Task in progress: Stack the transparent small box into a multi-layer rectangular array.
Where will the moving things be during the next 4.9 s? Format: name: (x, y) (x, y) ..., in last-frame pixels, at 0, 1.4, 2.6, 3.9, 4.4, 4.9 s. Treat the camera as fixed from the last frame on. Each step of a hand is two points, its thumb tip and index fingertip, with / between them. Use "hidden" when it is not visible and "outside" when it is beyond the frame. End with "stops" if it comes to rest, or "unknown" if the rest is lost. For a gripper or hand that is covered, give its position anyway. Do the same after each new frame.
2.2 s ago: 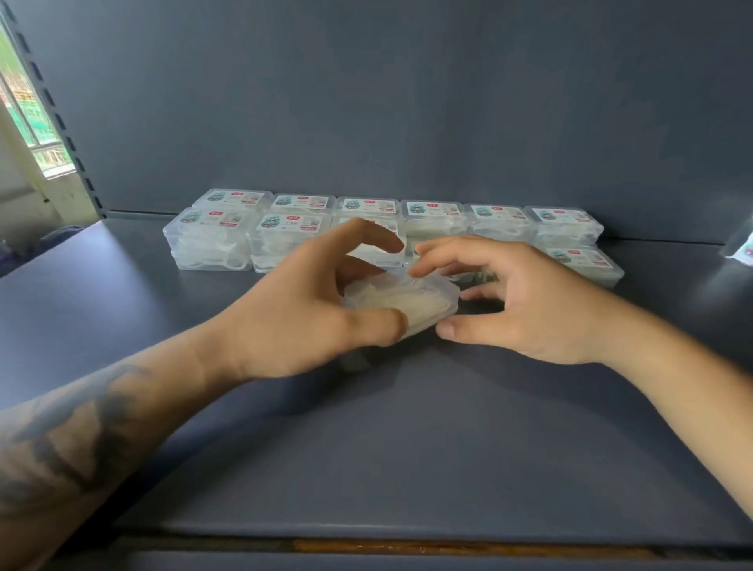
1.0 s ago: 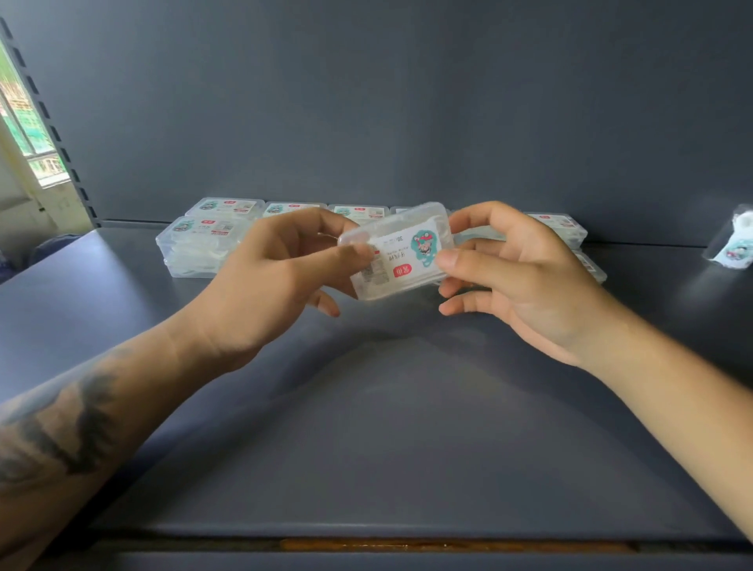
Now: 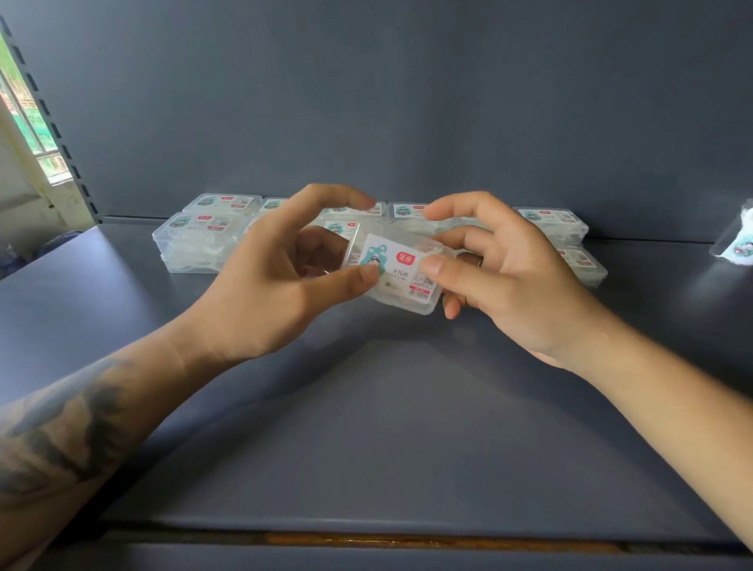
transparent floss pick box: (398, 268) (421, 238) hidden hidden hidden hidden
left hand: (384, 265)/(370, 209) (401, 345)/(392, 302) unknown

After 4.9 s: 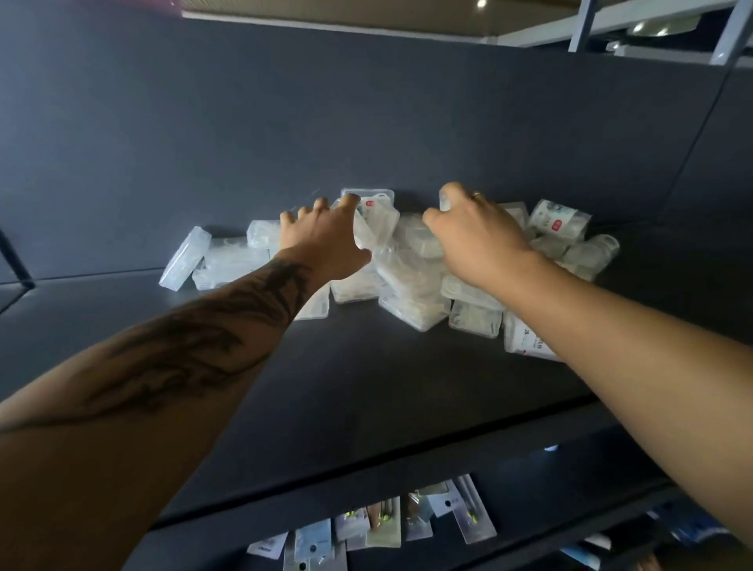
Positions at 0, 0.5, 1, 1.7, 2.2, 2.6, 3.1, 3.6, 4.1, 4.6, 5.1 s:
transparent floss pick box: (362, 226) (306, 235) outside hidden hidden hidden hidden hidden outside outside outside
transparent floss pick box: (448, 201) (352, 224) (20, 465) hidden hidden hidden hidden hidden hidden hidden hidden
left hand: (370, 254)/(354, 200) (313, 257)/(293, 196) outside unknown
right hand: (468, 232)/(446, 219) (354, 247)/(358, 215) (48, 496)/(59, 431) unknown

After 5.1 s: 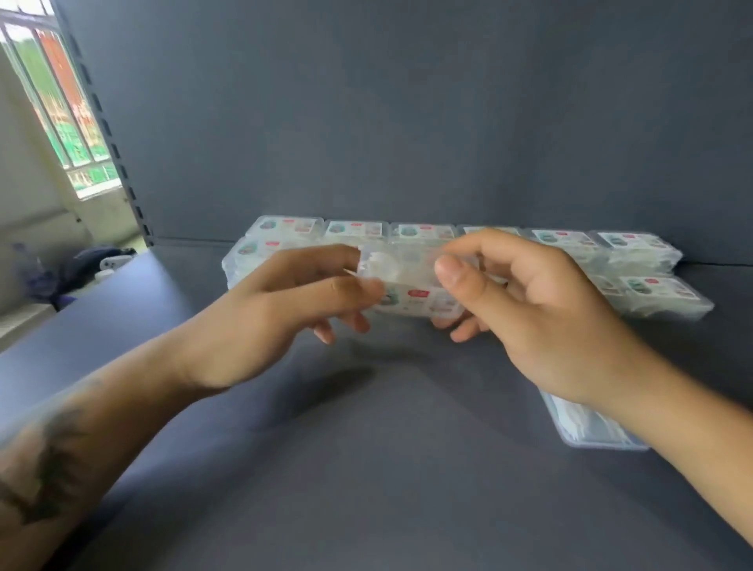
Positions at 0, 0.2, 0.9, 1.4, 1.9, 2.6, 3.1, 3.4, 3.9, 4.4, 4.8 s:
transparent floss pick box: (409, 280) (425, 287) (437, 292) (585, 247) (594, 259) (583, 270) (583, 273) (573, 269) stops
transparent floss pick box: (594, 420) (594, 420) (594, 420) (594, 420) (594, 420) (594, 420) (620, 406) (658, 391) outside outside outside
left hand: (368, 293)/(386, 290) (373, 309)/(385, 283) (433, 327)/(420, 273) (534, 361)/(482, 331) (548, 384)/(495, 346) (563, 377)/(493, 365) (680, 477)/(567, 335) (712, 443)/(614, 323) outside (747, 324)/(707, 291) (724, 310)/(696, 290)
right hand: (442, 261)/(429, 271) (468, 240)/(450, 270) (444, 329)/(428, 274) (596, 278)/(584, 235) (607, 283)/(597, 245) (588, 293)/(576, 257) (615, 320)/(601, 255) (663, 354)/(623, 293) outside outside outside

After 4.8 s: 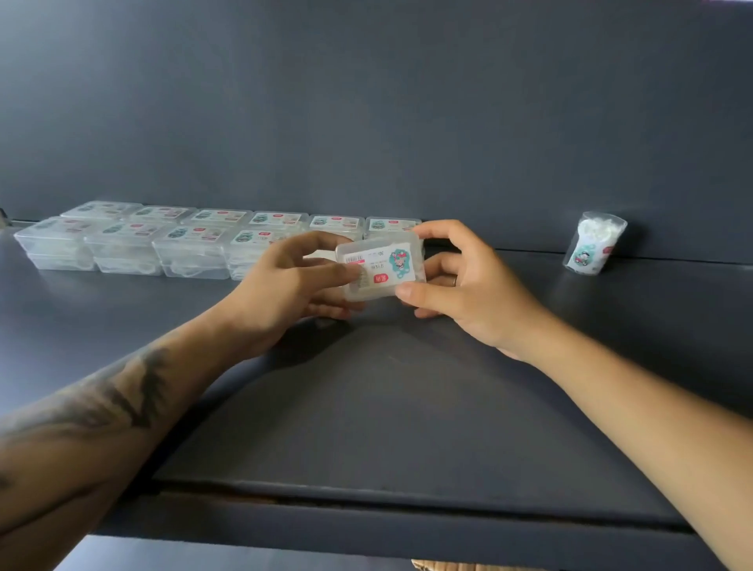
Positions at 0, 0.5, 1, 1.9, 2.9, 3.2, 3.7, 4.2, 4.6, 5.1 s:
transparent floss pick box: (381, 266) (389, 250) (373, 287) (402, 260) (395, 251) stops
left hand: (359, 272)/(356, 258) (386, 285)/(371, 269) (356, 275)/(354, 261) (380, 336)/(369, 315) (383, 341)/(368, 308) (508, 423)/(453, 355) unknown
right hand: (398, 295)/(411, 241) (386, 281)/(391, 240) (392, 285)/(403, 258) (405, 279)/(412, 249) (416, 292)/(422, 249) (597, 430)/(571, 367) unknown

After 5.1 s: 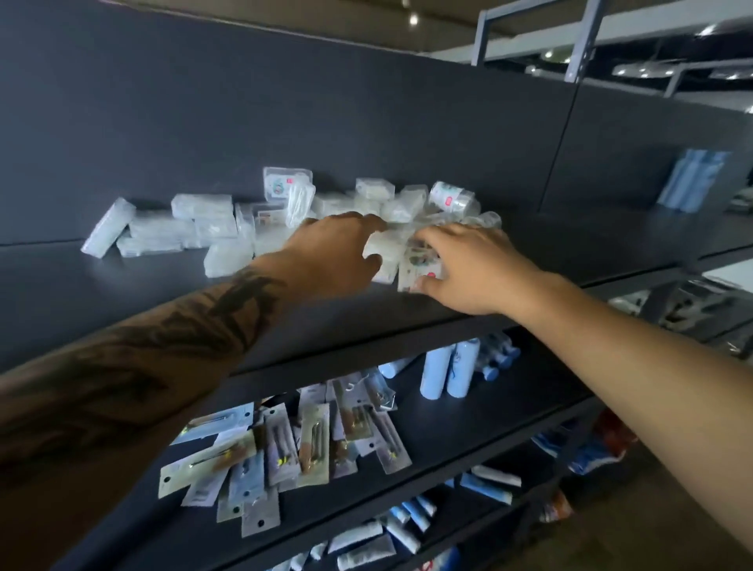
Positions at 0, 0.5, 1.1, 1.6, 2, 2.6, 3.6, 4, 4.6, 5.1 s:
transparent floss pick box: (386, 244) (351, 252) (212, 265) outside hidden outside outside outside outside outside
round cotton swab container: (420, 268) (424, 273) (339, 273) outside hidden outside outside outside hidden hidden
left hand: (373, 253)/(384, 219) (372, 257)/(385, 229) (277, 286)/(252, 236) outside unknown
right hand: (418, 279)/(418, 237) (426, 282)/(417, 252) (342, 292)/(326, 251) outside unknown

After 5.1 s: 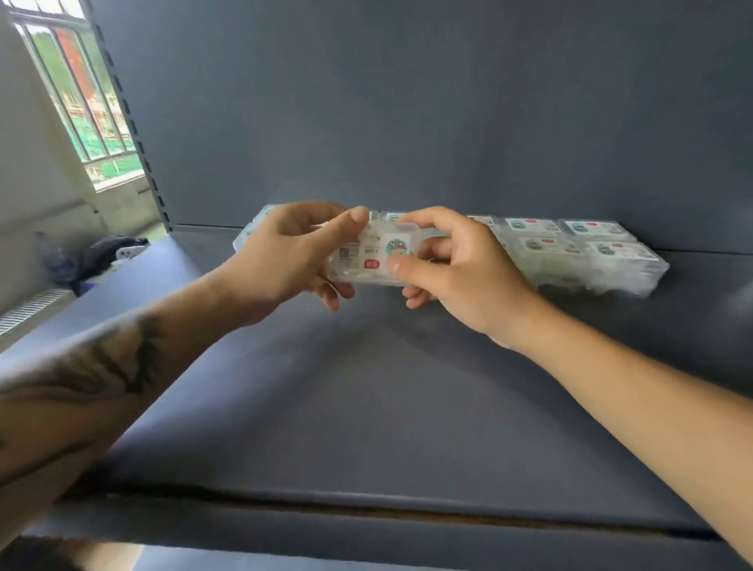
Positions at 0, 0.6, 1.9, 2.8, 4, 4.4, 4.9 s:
transparent floss pick box: (373, 252) (359, 268) (251, 304) (255, 294) (237, 408) hidden hidden
left hand: (365, 216)/(367, 246) (346, 291)/(350, 287) (265, 334)/(253, 258) (277, 325)/(274, 272) outside/(591, 420) unknown
right hand: (390, 267)/(395, 230) (396, 270)/(415, 233) (289, 329)/(293, 285) (299, 354)/(330, 301) outside/(652, 481) unknown

